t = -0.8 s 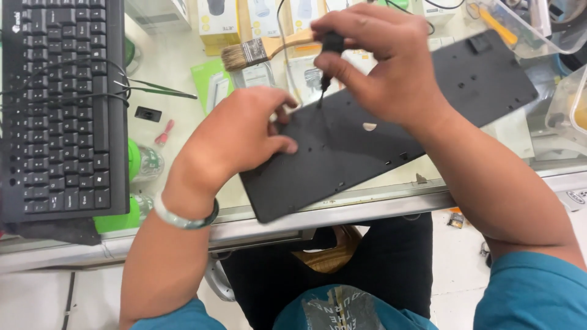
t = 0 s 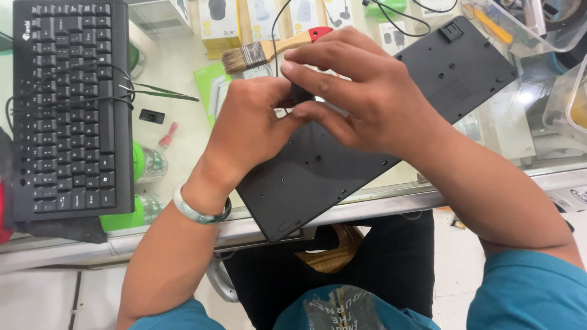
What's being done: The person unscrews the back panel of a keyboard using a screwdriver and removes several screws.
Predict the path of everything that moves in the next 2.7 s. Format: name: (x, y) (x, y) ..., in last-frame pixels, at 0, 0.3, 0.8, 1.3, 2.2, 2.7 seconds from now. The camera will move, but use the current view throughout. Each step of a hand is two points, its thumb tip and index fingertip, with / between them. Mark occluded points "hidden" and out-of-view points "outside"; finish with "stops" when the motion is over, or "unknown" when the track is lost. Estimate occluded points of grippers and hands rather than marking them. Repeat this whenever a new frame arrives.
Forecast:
black-handled screwdriver: (301, 93) (298, 89) (303, 90) (310, 83) (301, 92) (303, 91)
left hand: (313, 106)/(289, 114) (301, 102)/(297, 101) (306, 104)/(299, 101) (312, 104)/(308, 81) (313, 112)/(303, 106) (301, 106)/(288, 115)
right hand: (295, 110)/(287, 72) (301, 88)/(290, 72) (305, 88)/(299, 73) (290, 82)/(316, 79) (305, 76)/(293, 80) (304, 88)/(302, 83)

